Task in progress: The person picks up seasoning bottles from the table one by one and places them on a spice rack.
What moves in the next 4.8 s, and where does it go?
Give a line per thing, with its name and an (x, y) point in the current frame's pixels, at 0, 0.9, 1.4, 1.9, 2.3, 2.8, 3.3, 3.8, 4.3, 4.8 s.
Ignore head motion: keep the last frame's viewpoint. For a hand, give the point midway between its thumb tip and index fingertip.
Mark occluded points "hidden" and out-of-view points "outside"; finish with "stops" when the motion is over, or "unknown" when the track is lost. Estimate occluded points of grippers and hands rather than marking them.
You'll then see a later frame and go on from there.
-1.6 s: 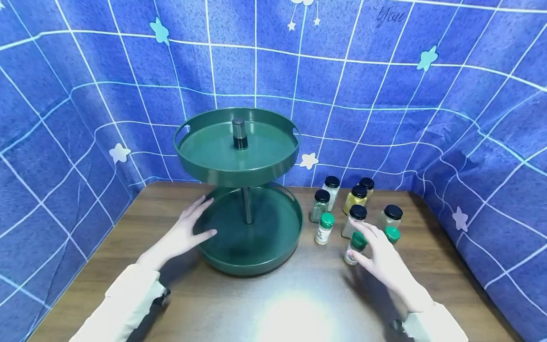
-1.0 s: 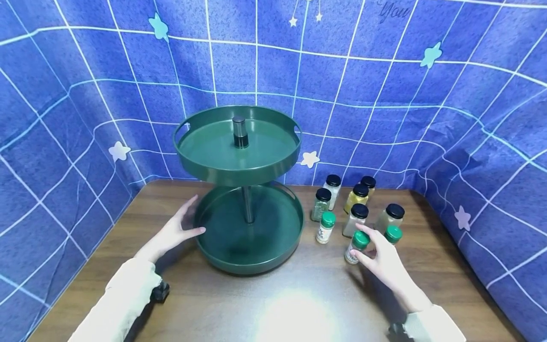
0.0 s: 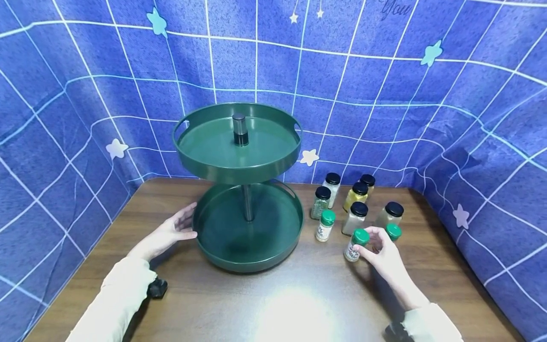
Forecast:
green-capped seasoning bottle with beige contents: (356, 245) (353, 238) (351, 227) (334, 207) (320, 192) (306, 183) (292, 181) (288, 186) (289, 189) (289, 192)
right hand: (354, 239) (350, 231) (346, 218) (330, 196) (315, 182) (301, 174) (288, 170) (283, 178) (283, 182) (284, 185)

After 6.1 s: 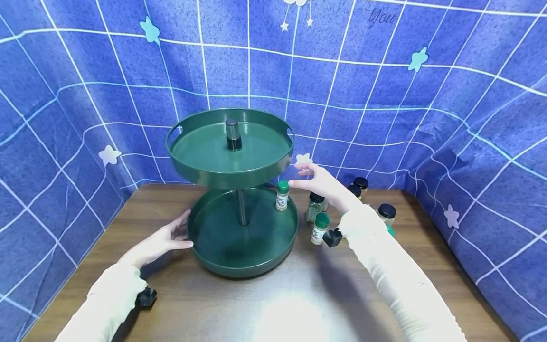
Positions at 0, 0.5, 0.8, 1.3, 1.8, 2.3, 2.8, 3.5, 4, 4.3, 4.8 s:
green-capped seasoning bottle with cream contents: (320, 229) (320, 229) (320, 229) (320, 229) (320, 229) (314, 227) (315, 226) (313, 227) (312, 220) (309, 212) (305, 199)
right hand: (287, 175) (308, 184) (317, 196) (321, 210) (318, 217) (316, 222) (316, 222) (314, 222) (313, 217) (312, 208) (309, 194)

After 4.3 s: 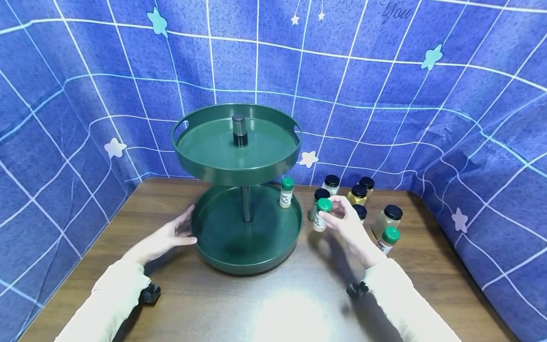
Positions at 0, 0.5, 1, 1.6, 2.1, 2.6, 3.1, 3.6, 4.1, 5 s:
green-capped seasoning bottle with cream contents: (321, 215) (319, 202) (312, 192) (301, 189) (297, 193) (295, 196) (293, 200) stops
right hand: (318, 208) (315, 193) (307, 183) (297, 180) (293, 184) (291, 187) (289, 193) (288, 196) (289, 196) (297, 192)

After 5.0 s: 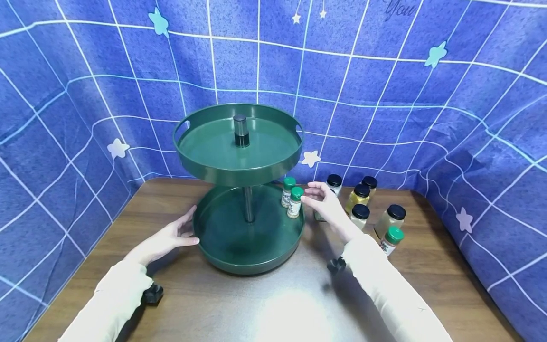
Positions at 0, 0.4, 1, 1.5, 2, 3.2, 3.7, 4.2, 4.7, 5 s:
green-capped seasoning bottle with red contents: (391, 240) (391, 240) (391, 240) (391, 240) (391, 240) (391, 240) (384, 245) (386, 245) (382, 243) (377, 241)
right hand: (299, 192) (309, 187) (326, 187) (354, 192) (380, 205) (395, 233) (387, 235) (388, 235) (385, 233) (380, 229)

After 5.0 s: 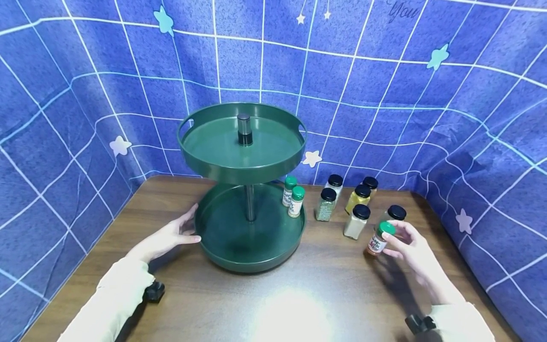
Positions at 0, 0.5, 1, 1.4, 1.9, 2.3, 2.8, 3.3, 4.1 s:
green-capped seasoning bottle with red contents: (381, 238) (370, 231) (355, 222) (346, 214) (332, 207) (320, 203) (307, 201) (300, 207) (299, 213)
right hand: (381, 229) (368, 223) (353, 213) (342, 205) (328, 197) (317, 192) (304, 192) (296, 196) (295, 203)

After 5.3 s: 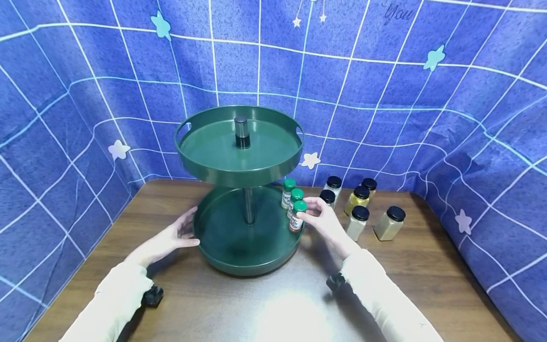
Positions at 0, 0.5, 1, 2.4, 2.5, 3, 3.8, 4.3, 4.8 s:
right hand: (294, 208) (300, 207) (304, 200) (344, 190) (348, 190) (359, 198) (355, 213) (353, 216) (353, 217)

